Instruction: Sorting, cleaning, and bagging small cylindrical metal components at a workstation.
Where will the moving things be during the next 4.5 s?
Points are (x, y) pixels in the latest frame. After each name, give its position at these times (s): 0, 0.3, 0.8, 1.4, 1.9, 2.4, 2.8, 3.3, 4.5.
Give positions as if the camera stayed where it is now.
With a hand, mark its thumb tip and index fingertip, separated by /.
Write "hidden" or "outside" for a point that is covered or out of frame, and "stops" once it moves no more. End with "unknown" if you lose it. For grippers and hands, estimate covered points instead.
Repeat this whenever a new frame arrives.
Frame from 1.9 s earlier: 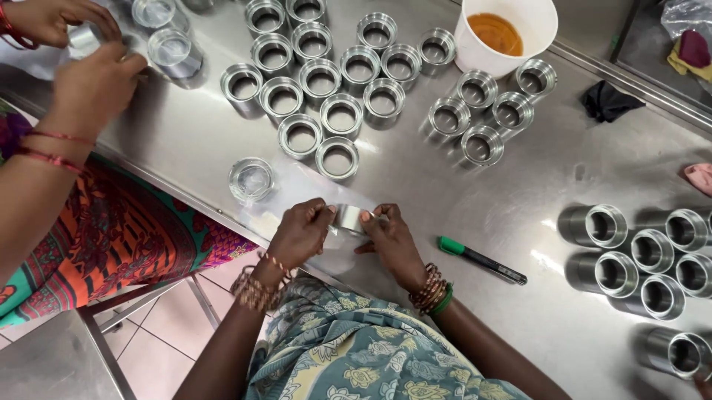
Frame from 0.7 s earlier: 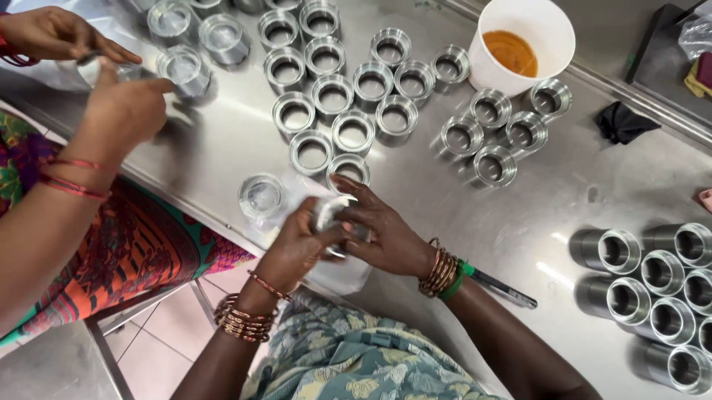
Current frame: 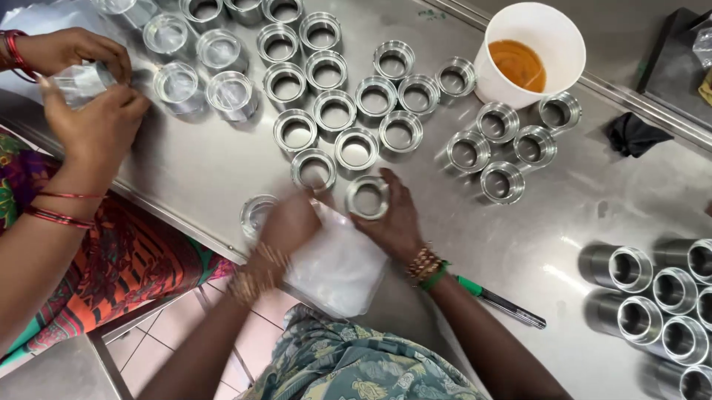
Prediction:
steel ring: (368, 198) (407, 219) (402, 270) (369, 293) (305, 336) (207, 198) (171, 191) stops
steel ring: (314, 171) (314, 171) (314, 171) (314, 171) (314, 171) (314, 171) (309, 212) (387, 292) (276, 298)
left hand: (313, 214)/(298, 181) (349, 304)/(354, 268) (355, 267)/(339, 279) (352, 245)/(352, 272) (318, 260)/(332, 243) (231, 191)/(223, 168) (349, 286)/(335, 248) (354, 266)/(345, 273) (313, 238)/(317, 230)
right hand: (353, 218)/(384, 172) (391, 233)/(419, 190) (419, 252)/(389, 237) (375, 280)/(401, 205) (334, 264)/(326, 242) (323, 224)/(327, 174) (311, 219)/(320, 155) (404, 254)/(381, 236) (307, 262)/(298, 246)

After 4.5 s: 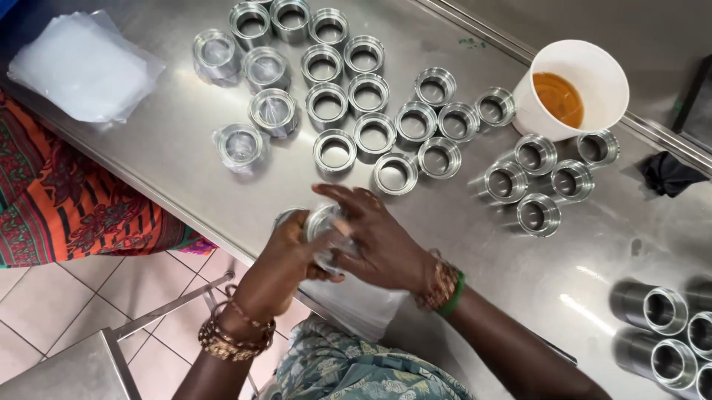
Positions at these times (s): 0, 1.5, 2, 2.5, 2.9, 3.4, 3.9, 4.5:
steel ring: (395, 173) (377, 238) (395, 211) (318, 178) (247, 141) (247, 141) hidden hidden
steel ring: (375, 134) (375, 134) (375, 134) (375, 134) (374, 156) (444, 236) (356, 228) (300, 207)
left hand: (335, 225)/(338, 221) (368, 230)/(353, 253) (408, 246)/(387, 213) (314, 203)/(306, 179) (334, 250)/(313, 210) (375, 277)/(364, 280) (315, 226)/(307, 244) (267, 205)/(262, 231)
right hand: (328, 246)/(320, 231) (390, 236)/(393, 235) (401, 211)/(396, 211) (355, 206)/(350, 178) (358, 186)/(369, 138) (451, 234)/(423, 224) (343, 232)/(359, 228) (306, 210)/(342, 181)

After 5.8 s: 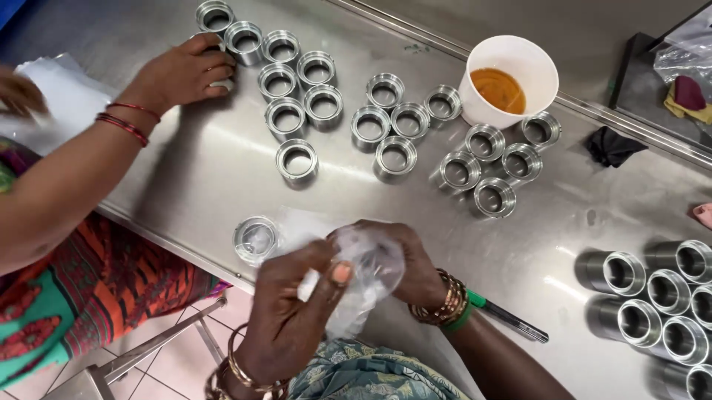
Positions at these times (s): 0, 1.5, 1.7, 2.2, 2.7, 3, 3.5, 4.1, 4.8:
steel ring: (365, 261) (219, 183) stops
steel ring: (395, 156) (400, 226) (373, 247) (379, 260) (357, 248) (352, 217) (328, 182) stops
steel ring: (461, 171) (461, 171) (461, 171) (461, 171) (461, 171) (461, 171) (420, 187) (356, 259) (402, 248)
left hand: (353, 267)/(344, 289) (363, 271)/(357, 277) (352, 252)/(350, 272) (364, 263)/(363, 286) (334, 234)/(357, 234) (341, 236)/(344, 207) (353, 304)/(356, 279) (332, 249)/(330, 269) (365, 250)/(364, 231)
right hand: (354, 266)/(337, 233) (417, 220)/(394, 209) (386, 238)/(379, 232) (362, 284)/(361, 216) (353, 265)/(343, 231) (389, 241)/(388, 215) (399, 206)/(422, 172) (357, 249)/(364, 242) (371, 235)/(363, 221)

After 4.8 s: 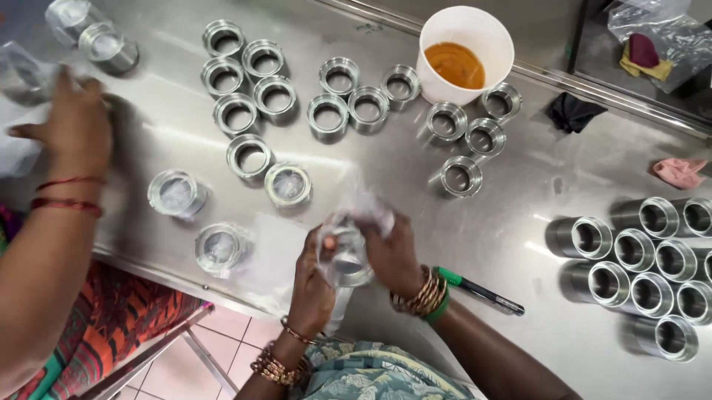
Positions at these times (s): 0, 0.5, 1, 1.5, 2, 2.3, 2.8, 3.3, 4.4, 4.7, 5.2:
steel ring: (347, 251) (348, 182) (331, 158) stops
steel ring: (461, 177) (454, 177) (424, 181) (315, 252) (343, 266) (353, 248) (336, 187) (318, 199) stops
steel ring: (446, 121) (446, 121) (446, 121) (446, 121) (446, 121) (446, 121) (452, 114) (383, 230) (362, 262) (380, 207) (378, 175)
steel ring: (485, 138) (485, 138) (485, 138) (485, 138) (485, 138) (485, 138) (485, 138) (485, 138) (485, 138) (485, 138) (459, 159)
left hand: (342, 243)/(342, 223) (344, 192)/(348, 164) (326, 292)/(328, 286) (302, 254)/(306, 273) (354, 261)/(321, 232) (332, 224)/(358, 231) (341, 239)/(344, 198) (330, 290)/(321, 295) (353, 241)/(367, 230) (379, 216)/(376, 196) (343, 313)/(348, 266)
right hand: (347, 227)/(338, 214) (433, 193)/(460, 165) (415, 187)/(430, 164) (335, 241)/(342, 239) (352, 235)/(340, 221) (352, 252)/(345, 236) (431, 132)/(461, 103) (392, 232)/(388, 211) (372, 247)/(359, 216) (399, 234)/(391, 211) (439, 170)/(476, 135)

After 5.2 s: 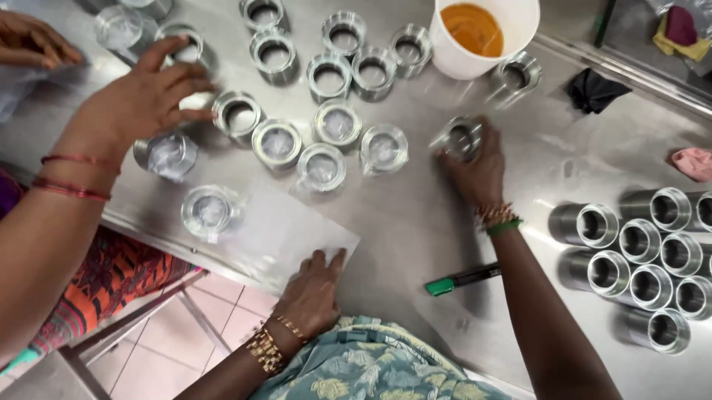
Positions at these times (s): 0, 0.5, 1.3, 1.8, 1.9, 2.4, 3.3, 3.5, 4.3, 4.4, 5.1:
steel ring: (463, 138) (377, 243) (308, 252) (282, 250) (288, 234) (255, 208) (236, 168) stops
steel ring: (517, 74) (517, 74) (517, 74) (517, 74) (517, 74) (517, 74) (418, 192) (410, 204) (409, 201) (384, 224) (297, 253)
left hand: (334, 291)/(341, 244) (323, 289)/(318, 271) (306, 237)/(302, 251) (295, 242)/(288, 225) (309, 236)/(301, 212) (271, 225)/(253, 195) (325, 288)/(327, 246) (329, 270)/(322, 245) (325, 251)/(318, 254) (329, 244)/(317, 250) (301, 222)/(290, 237)
right hand: (442, 149)/(484, 114) (411, 228)/(387, 217) (330, 234)/(339, 226) (321, 221)/(309, 203) (328, 211)/(315, 185) (338, 200)/(337, 168) (409, 197)/(441, 153) (400, 206)/(429, 163) (401, 194)/(420, 168) (404, 204)/(393, 190) (319, 227)/(324, 230)

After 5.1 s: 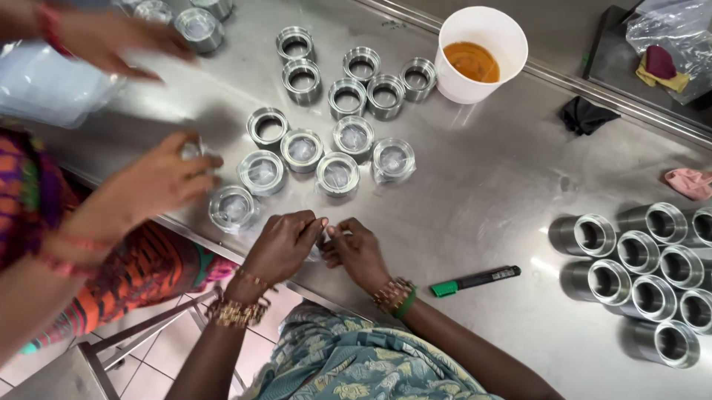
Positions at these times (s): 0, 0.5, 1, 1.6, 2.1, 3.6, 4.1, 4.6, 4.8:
steel ring: (353, 137) (353, 137) (353, 137) (304, 145) (213, 156) (143, 86) hidden hidden hidden
steel ring: (337, 174) (337, 174) (337, 174) (309, 186) (216, 204) (145, 133) hidden hidden hidden
steel ring: (393, 159) (393, 159) (393, 159) (338, 166) (244, 185) (187, 112) hidden hidden hidden
steel ring: (325, 237) (356, 242) (335, 235) (271, 210) hidden (140, 198) hidden hidden hidden
steel ring: (268, 127) (268, 127) (268, 127) (268, 127) (268, 127) (275, 78) hidden hidden hidden
steel ring: (295, 46) (295, 46) (295, 46) (295, 46) (295, 46) (306, 52) (267, 36) hidden hidden
steel ring: (301, 79) (301, 79) (301, 79) (301, 79) (301, 79) (318, 87) (237, 72) hidden hidden
steel ring: (347, 98) (347, 98) (347, 98) (347, 98) (347, 98) (354, 111) (271, 73) hidden hidden
steel ring: (360, 64) (360, 64) (360, 64) (360, 64) (360, 64) (355, 77) (301, 45) hidden hidden
steel ring: (385, 93) (385, 93) (385, 93) (385, 93) (385, 93) (383, 84) (331, 74) (331, 74) hidden
steel ring: (417, 77) (417, 77) (417, 77) (417, 77) (417, 77) (390, 56) (350, 55) (350, 55) hidden
left hand: (321, 220)/(308, 235) (350, 264)/(336, 274) (270, 248)/(286, 243) (281, 234)/(277, 204) (247, 225)/(175, 193) (377, 141)/(336, 84) (316, 131)/(289, 68) (321, 217)/(307, 178) (411, 234)/(409, 189)
right hand: (333, 230)/(336, 236) (354, 226)/(343, 218) (358, 247)/(348, 223) (320, 189)/(326, 145) (235, 207)/(235, 163) (395, 82)/(417, 71) (356, 104)/(372, 88) (540, 302)/(550, 298) (640, 340)/(667, 338)

